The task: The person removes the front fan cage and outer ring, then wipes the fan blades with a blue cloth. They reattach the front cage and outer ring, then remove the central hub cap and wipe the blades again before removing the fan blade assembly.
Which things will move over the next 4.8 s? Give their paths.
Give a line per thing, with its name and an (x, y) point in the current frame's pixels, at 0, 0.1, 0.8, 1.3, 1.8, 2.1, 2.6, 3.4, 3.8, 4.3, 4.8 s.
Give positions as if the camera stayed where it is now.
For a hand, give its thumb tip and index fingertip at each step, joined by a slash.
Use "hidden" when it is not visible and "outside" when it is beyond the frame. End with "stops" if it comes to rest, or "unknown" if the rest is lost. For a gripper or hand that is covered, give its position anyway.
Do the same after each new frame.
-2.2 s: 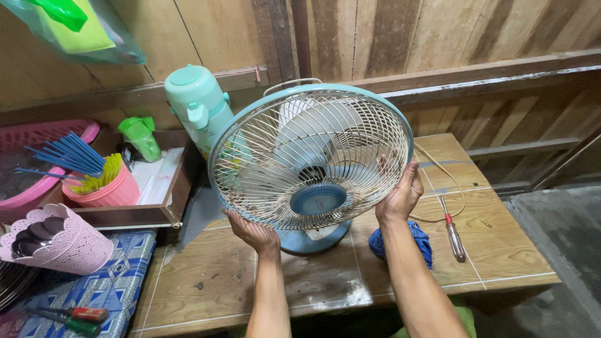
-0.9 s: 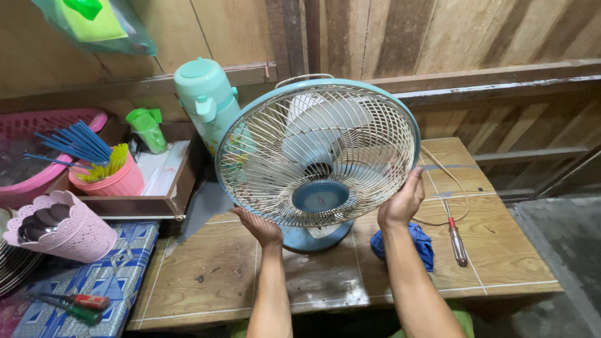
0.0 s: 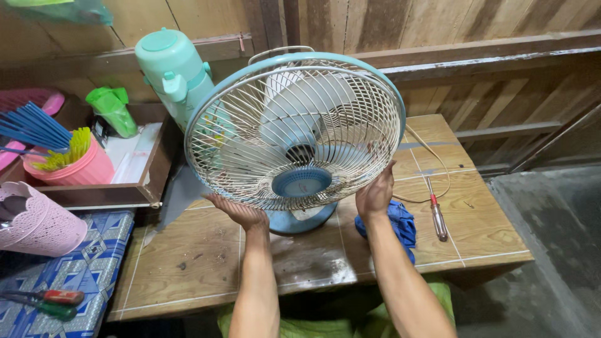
left hand: (211, 199)/(205, 188) (211, 200)/(210, 179) (209, 194)/(222, 172) (211, 198)/(224, 174) (229, 209)/(247, 179) (229, 209)/(248, 179) (229, 206)/(242, 180) (223, 206)/(235, 181) (223, 203)/(237, 176) (226, 206)/(239, 183) (256, 211)/(273, 182)
right hand: (395, 163)/(377, 145) (396, 162)/(376, 144) (393, 165)/(370, 144) (391, 163)/(369, 142) (394, 161)/(370, 142) (396, 162)/(371, 143) (392, 164)/(371, 143) (393, 171)/(377, 154) (391, 172)/(374, 152) (387, 173)/(366, 157) (389, 178)/(359, 159)

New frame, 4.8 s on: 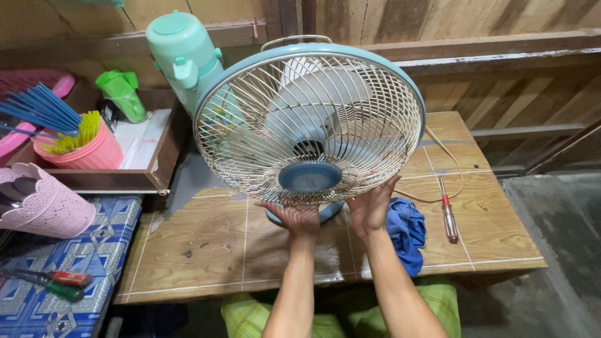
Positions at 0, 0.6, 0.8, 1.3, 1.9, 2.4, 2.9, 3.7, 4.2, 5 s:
blue and white table fan: (308, 146) (309, 144) (310, 143) (312, 147) (311, 146) (309, 150) (306, 146) (304, 135) (304, 132) (305, 130)
front wire fan cage: (309, 139) (312, 136) (313, 135) (315, 138) (313, 139) (311, 145) (312, 142) (324, 130) (321, 130) (324, 126)
left hand: (260, 204)/(279, 175) (271, 205)/(286, 184) (287, 200)/(276, 189) (300, 206)/(275, 202) (256, 188)/(272, 178) (280, 164)/(298, 162) (275, 163)/(296, 158) (263, 174)/(288, 160) (246, 204)/(280, 178) (251, 203)/(278, 177)
right hand: (401, 177)/(370, 156) (320, 212)/(345, 178) (316, 207)/(340, 179) (321, 197)/(339, 186) (324, 195)/(338, 185) (326, 198)/(336, 190) (330, 194)/(336, 184) (331, 177)/(334, 171) (332, 180)/(332, 174) (348, 165)/(338, 164)

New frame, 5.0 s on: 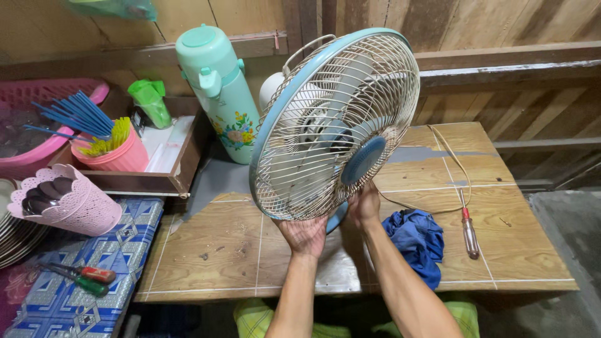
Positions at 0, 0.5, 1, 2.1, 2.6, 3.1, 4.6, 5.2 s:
blue and white table fan: (325, 137) (325, 135) (326, 137) (328, 137) (325, 136) (329, 138) (340, 143) (324, 140)
left hand: (269, 207)/(297, 183) (269, 205)/(297, 182) (274, 207)/(295, 186) (277, 206)/(299, 188) (273, 183)/(213, 152) (295, 95)/(288, 81) (384, 31)/(368, 35) (319, 143)/(257, 97)
right hand: (366, 174)/(356, 172) (381, 173)/(357, 154) (381, 171)/(357, 152) (348, 189)/(350, 185) (348, 189)/(347, 183) (352, 193)/(347, 183) (348, 188)/(349, 184) (346, 190)/(346, 186)

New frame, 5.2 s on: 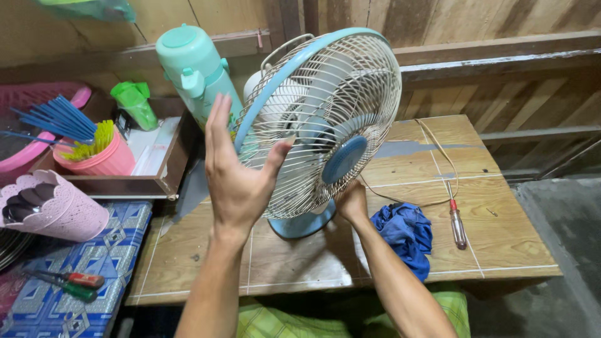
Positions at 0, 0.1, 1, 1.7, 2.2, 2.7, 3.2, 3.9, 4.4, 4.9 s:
left hand: (291, 142)/(226, 98) (287, 189)/(209, 143) (229, 208)/(248, 174) (262, 207)/(291, 182) (276, 234)/(298, 202) (315, 212)/(309, 193) (306, 214)/(304, 189) (306, 213)/(304, 187) (283, 214)/(296, 201) (290, 175)/(286, 163)

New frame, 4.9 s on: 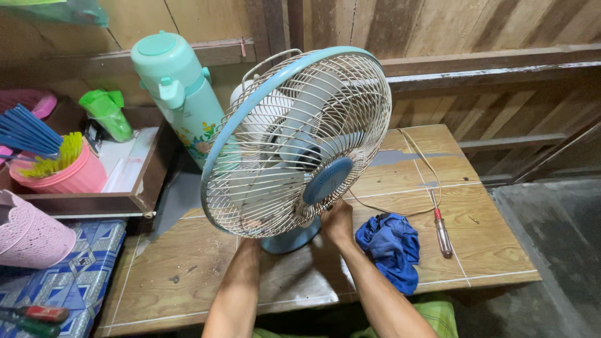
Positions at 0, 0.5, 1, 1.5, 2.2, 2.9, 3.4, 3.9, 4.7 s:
front wire fan cage: (307, 151) (306, 156) (307, 155) (307, 149) (303, 147) (303, 146) (303, 146) (302, 150) (304, 167)
light blue outer ring: (295, 141) (296, 141) (298, 140) (300, 134) (296, 133) (296, 132) (296, 132) (292, 124) (294, 137)
left hand: (275, 189)/(270, 177) (283, 184)/(274, 168) (276, 193)/(260, 173) (247, 235)/(246, 203) (247, 226)/(246, 199) (248, 225)/(244, 200) (246, 226)/(245, 199) (245, 226)/(244, 200) (243, 248)/(237, 214)
right hand: (322, 207)/(324, 197) (324, 212)/(326, 209) (320, 215)/(325, 208) (317, 212)/(324, 212) (331, 213)/(327, 196) (333, 207)/(329, 192) (345, 201)/(342, 186) (366, 193)/(363, 162) (378, 202)/(390, 163)

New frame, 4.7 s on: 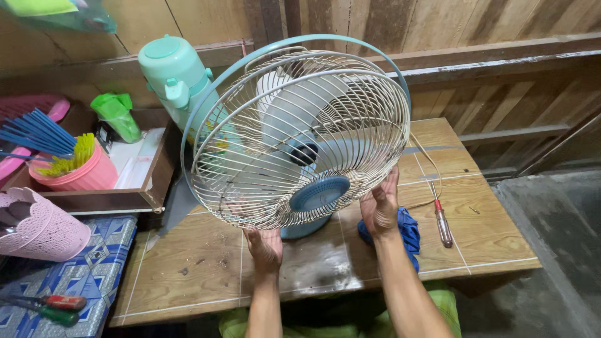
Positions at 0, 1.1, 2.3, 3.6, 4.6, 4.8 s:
front wire fan cage: (306, 158) (299, 232) (225, 258) (205, 246) stops
light blue outer ring: (296, 130) (299, 209) outside (199, 257) (207, 247) (214, 247)
left hand: (250, 235)/(244, 205) (236, 277)/(245, 261) (165, 308)/(194, 287) (177, 314)/(190, 301) (213, 301)/(224, 300) (218, 292)/(227, 291)
right hand: (377, 188)/(389, 153) (384, 260)/(385, 237) (281, 288)/(276, 269) (296, 259)/(288, 244) (276, 213)/(273, 220) (272, 209)/(274, 222)

